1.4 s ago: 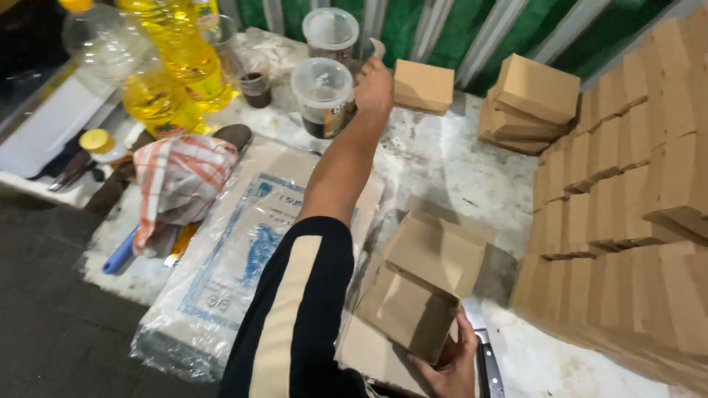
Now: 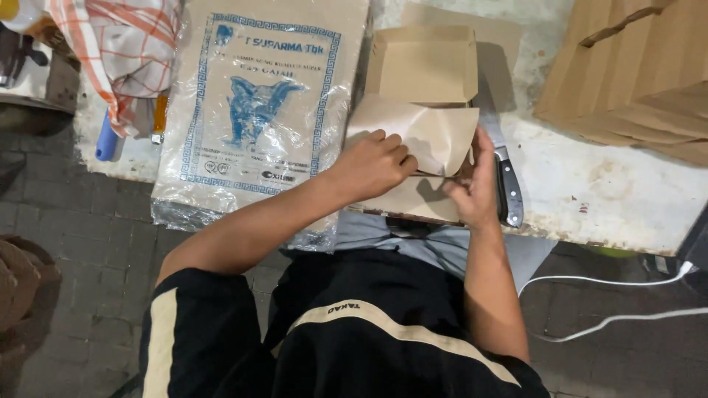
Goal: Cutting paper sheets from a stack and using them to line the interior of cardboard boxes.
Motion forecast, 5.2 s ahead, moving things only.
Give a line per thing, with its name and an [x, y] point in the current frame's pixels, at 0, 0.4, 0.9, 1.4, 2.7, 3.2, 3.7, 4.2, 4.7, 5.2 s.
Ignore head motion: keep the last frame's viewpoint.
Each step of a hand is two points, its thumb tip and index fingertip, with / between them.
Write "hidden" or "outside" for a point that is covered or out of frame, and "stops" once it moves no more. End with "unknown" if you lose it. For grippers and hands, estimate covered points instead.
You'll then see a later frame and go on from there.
brown cardboard clamshell box: [423, 102] [426, 109] [419, 113] [421, 110] [424, 151] [416, 151] [410, 44] outside outside outside
small brown paper liner sheet: [418, 133] [427, 141] [414, 148] [413, 149] hidden hidden hidden hidden hidden hidden
left hand: [409, 164]/[402, 163] [414, 174]/[417, 168] [371, 199]/[366, 173] [385, 83]/[364, 50] [379, 174]/[398, 171] [391, 190]/[395, 164] [369, 62]/[353, 33] outside outside outside
right hand: [442, 186]/[478, 125] [448, 170]/[454, 155] [434, 163]/[457, 158] [469, 172]/[478, 154] [452, 189]/[487, 188] [454, 184]/[481, 162] [433, 132]/[464, 111] [409, 187]/[404, 176] [406, 179]/[399, 172] [404, 181]/[397, 180]

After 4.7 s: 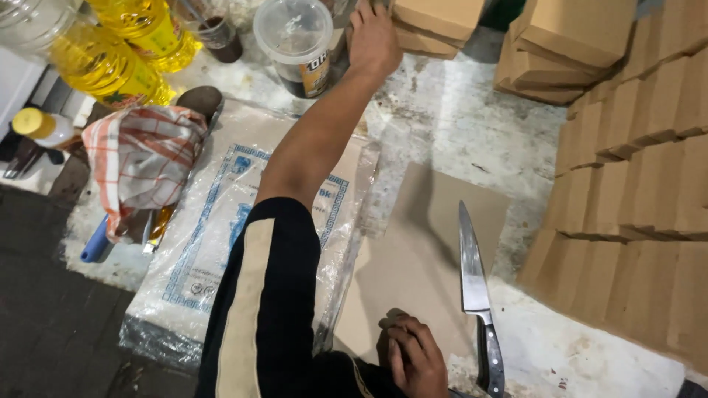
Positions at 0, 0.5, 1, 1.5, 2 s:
left hand: [392, 40]/[377, 6] [351, 51]/outside [323, 64]/outside [333, 61]/[314, 1] [317, 49]/outside

